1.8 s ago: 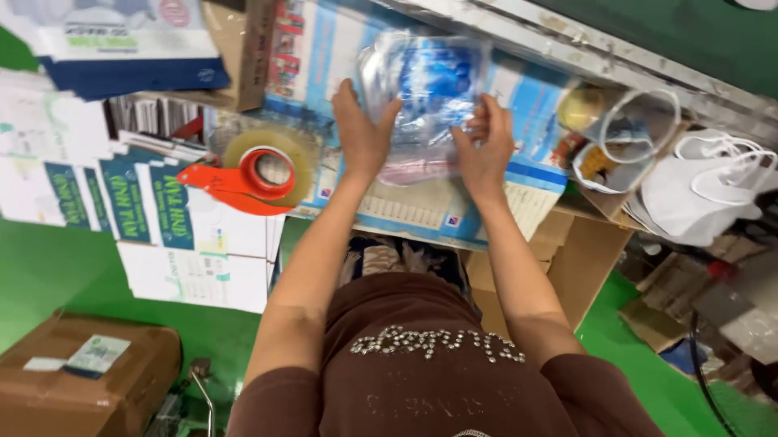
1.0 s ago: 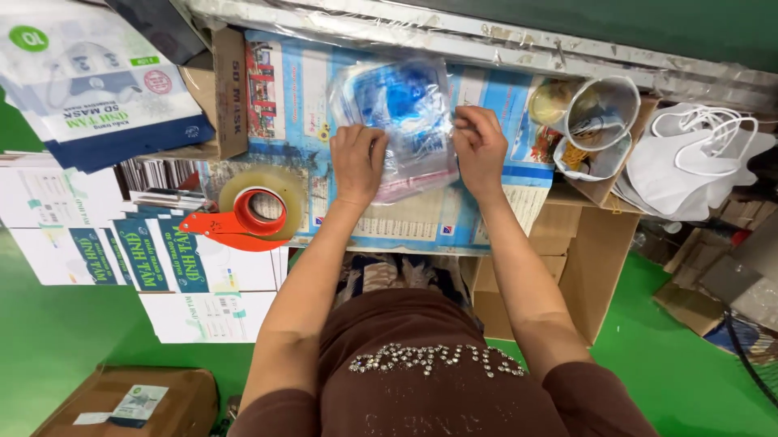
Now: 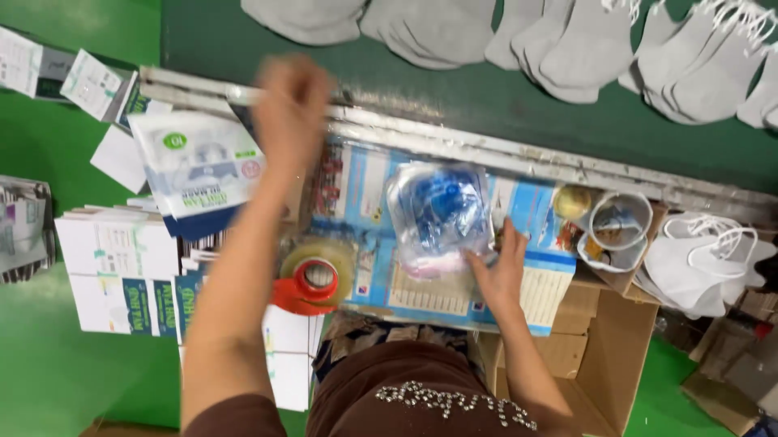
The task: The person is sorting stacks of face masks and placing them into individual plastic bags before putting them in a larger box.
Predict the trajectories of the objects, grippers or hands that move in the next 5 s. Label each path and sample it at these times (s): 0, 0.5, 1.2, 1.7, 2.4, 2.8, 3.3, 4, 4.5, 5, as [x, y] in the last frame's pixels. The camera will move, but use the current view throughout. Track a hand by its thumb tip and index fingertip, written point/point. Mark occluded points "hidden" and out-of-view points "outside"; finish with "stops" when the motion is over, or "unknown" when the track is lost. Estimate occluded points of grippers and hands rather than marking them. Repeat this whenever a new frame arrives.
stack of grey face masks: [304, 17] [347, 7] [521, 82] [473, 82] [492, 121] [564, 264] [484, 247] [505, 285] [479, 250] [480, 254]
clear plastic bag with blue print: hidden hidden hidden hidden hidden hidden hidden [435, 223] [424, 219] [416, 232]
pile of clear blue-printed plastic bags: [440, 218] [440, 218] [440, 218] [440, 218] [440, 218] [440, 213] [423, 207] [428, 217] [420, 206] [420, 206]
left hand: [334, 98]/[320, 89] [340, 5]/outside [434, 141]/[414, 88] [463, 128]/[462, 76] [460, 144]/[477, 118] [437, 244]/[442, 234] [437, 247]/[439, 237] [433, 238]/[430, 237] [440, 246]/[438, 244] [453, 273]/[452, 268]
right hand: [468, 254]/[512, 220] [456, 225]/[474, 196] [497, 127]/[522, 92] [470, 122]/[493, 79] [486, 127]/[492, 105] [506, 270]/[502, 267] [457, 261]/[465, 243] [469, 299]/[474, 268] [452, 271]/[455, 251] [460, 274]/[458, 254]

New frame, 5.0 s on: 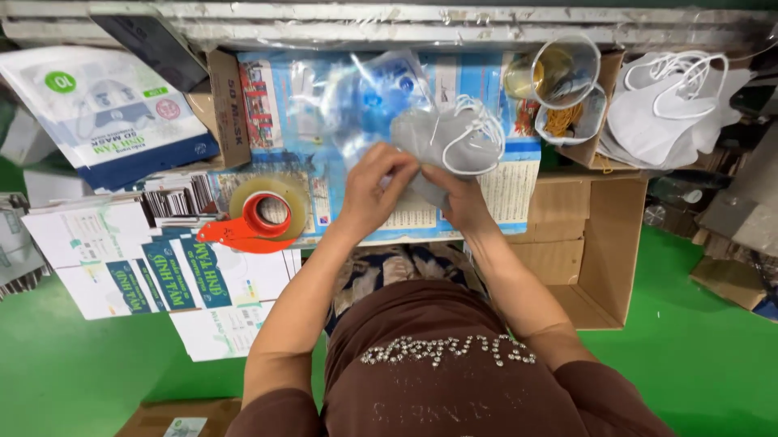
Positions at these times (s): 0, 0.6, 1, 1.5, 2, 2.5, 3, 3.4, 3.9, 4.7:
stack of grey face masks: [446, 141] [441, 205] [434, 198] [413, 203] [416, 188] [427, 189] [411, 222] [410, 233] [424, 244] [429, 259]
clear plastic bag with blue print: [359, 121] [392, 187] [430, 194] [413, 201] [421, 178] [429, 178] [410, 212] [408, 224] [421, 234] [429, 247]
left hand: [412, 164]/[409, 157] [417, 213]/[421, 190] [428, 217]/[429, 175] [414, 221]/[401, 181] [406, 180]/[401, 170] [402, 181]/[395, 171] [406, 191]/[388, 136] [403, 202]/[381, 139] [410, 217]/[398, 150] [395, 230]/[404, 192]
right hand: [429, 170]/[425, 149] [418, 224]/[414, 200] [428, 227]/[429, 190] [437, 215]/[435, 186] [466, 159]/[475, 147] [490, 126]/[484, 127] [396, 159]/[390, 138] [390, 153]/[382, 141] [434, 137]/[430, 131] [471, 210]/[467, 193]

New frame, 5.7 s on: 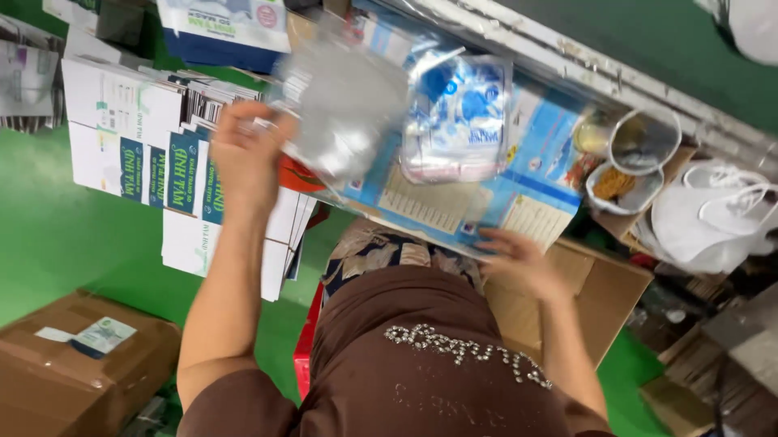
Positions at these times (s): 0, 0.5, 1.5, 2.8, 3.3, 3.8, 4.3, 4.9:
stack of grey face masks: [340, 103] [274, 36] stops
stack of grey face masks: hidden outside outside outside [522, 124] [596, 194] [544, 167] [541, 170]
clear plastic bag with blue print: [338, 103] [271, 32] stops
pile of clear blue-printed plastic bags: [457, 117] [457, 117] [457, 117] [457, 117] [457, 117] [498, 122] [481, 116] [505, 105]
left hand: [291, 124]/[267, 113] [249, 67]/[216, 32] outside outside [487, 91]/[522, 81] [455, 133]/[460, 120] [511, 139]/[508, 132] [495, 129]/[496, 124]
right hand: [503, 265]/[505, 240] [476, 209]/[494, 171] outside outside [521, 137]/[527, 89] [550, 207]/[555, 193] [513, 190]/[525, 171] [512, 189]/[519, 179]

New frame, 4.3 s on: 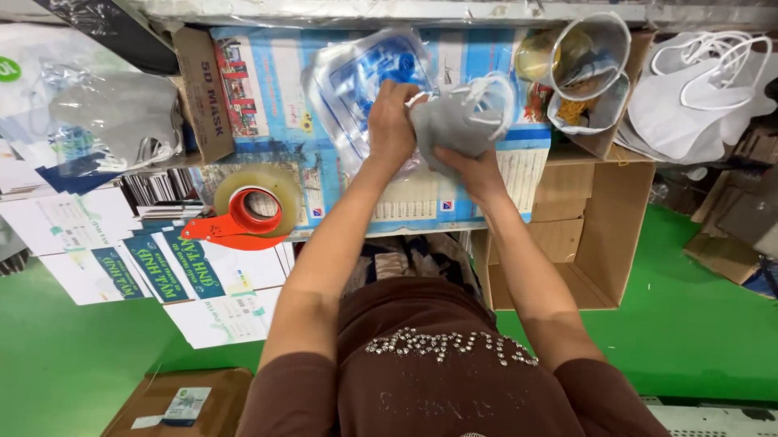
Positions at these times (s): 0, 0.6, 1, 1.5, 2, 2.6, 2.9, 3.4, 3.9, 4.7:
stack of grey face masks: [462, 119] [464, 120] [437, 113] [432, 95] [444, 131] [418, 168] [424, 180] [431, 168] [426, 163] [441, 196]
clear plastic bag with blue print: hidden [375, 80] [372, 83] [367, 75] [371, 89] [415, 168] [423, 176] [433, 162] [425, 154] [436, 186]
pile of clear blue-printed plastic bags: [371, 97] [374, 90] [374, 96] [428, 68] stops
left hand: [421, 101]/[414, 94] [393, 102]/[391, 98] [387, 105]/[385, 100] [385, 104]/[381, 100] [395, 139]/[365, 66] [434, 200]/[429, 126] [440, 192]/[434, 99] [432, 168]/[432, 121] [430, 144]/[412, 135] [437, 179]/[432, 96]
right hand: [442, 153]/[450, 126] [444, 149]/[450, 134] [426, 136]/[433, 116] [420, 131]/[420, 107] [424, 161]/[442, 122] [430, 200]/[436, 176] [447, 188]/[434, 169] [449, 150]/[468, 116] [465, 143]/[485, 109] [447, 118]/[452, 82]

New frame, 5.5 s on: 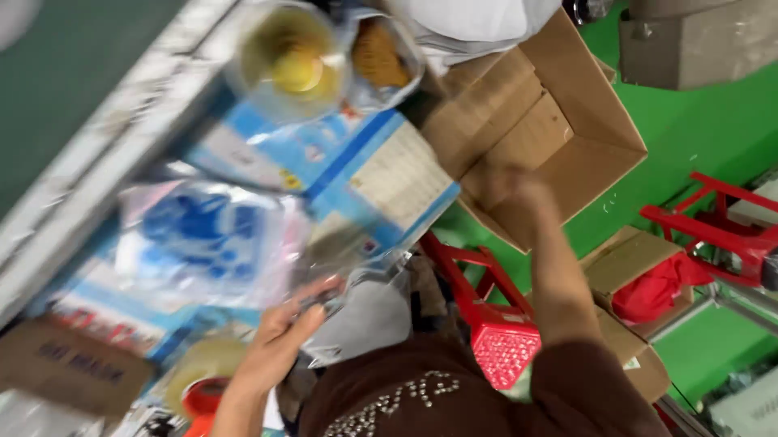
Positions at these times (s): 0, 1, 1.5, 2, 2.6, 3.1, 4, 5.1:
stack of grey face masks: [362, 318] [402, 220] [446, 236] [463, 207] [332, 257] [247, 425] outside [396, 433]
clear plastic bag with blue print: [353, 303] [395, 213] [440, 227] [461, 199] [316, 244] [233, 409] outside [390, 424]
red plastic stool: [486, 316] [490, 261] [484, 277] [481, 255] hidden hidden hidden hidden
left hand: [321, 307]/[331, 279] [356, 215]/[362, 207] [418, 213]/[427, 219] [439, 187]/[445, 194] [280, 306]/[277, 242] outside/[158, 424] outside outside
right hand: [537, 153]/[532, 151] [429, 264]/[438, 256] [409, 243]/[416, 236] [399, 276]/[403, 270] [425, 285]/[426, 280] [427, 245]/[428, 243] [376, 364]/[362, 360] [388, 359]/[381, 365]

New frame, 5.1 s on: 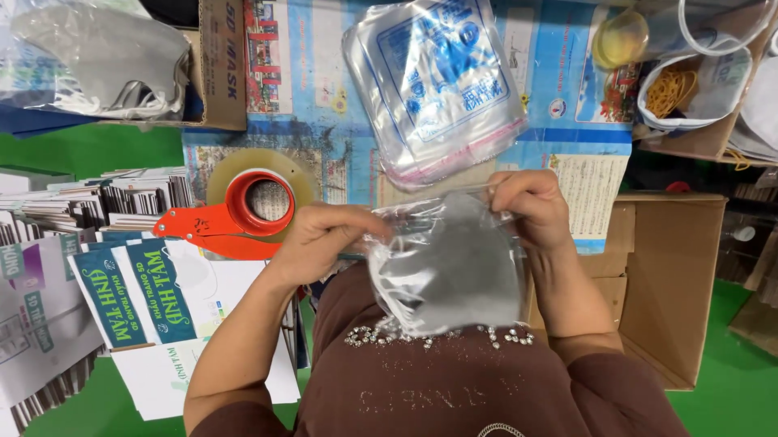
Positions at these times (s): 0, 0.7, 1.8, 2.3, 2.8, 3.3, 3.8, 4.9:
stack of grey face masks: [444, 267] [189, 105] [135, 47] stops
stack of grey face masks: outside outside outside [485, 168] [481, 233] [469, 232] [509, 224] [520, 122]
clear plastic bag with blue print: [444, 259] [195, 103] [133, 40] stops
left hand: [367, 226]/[386, 221] [186, 202]/[157, 185] [394, 188]/[395, 159] [462, 175]/[461, 150] [465, 275]/[488, 180] [470, 253]/[481, 217] [455, 194]/[468, 175] [463, 122]/[460, 114]
right hand: [503, 204]/[495, 203] [537, 150]/[549, 122] outside [494, 223]/[505, 146] [475, 233]/[488, 190] [479, 239]/[493, 199] [498, 217]/[505, 195] [497, 146]/[500, 110]

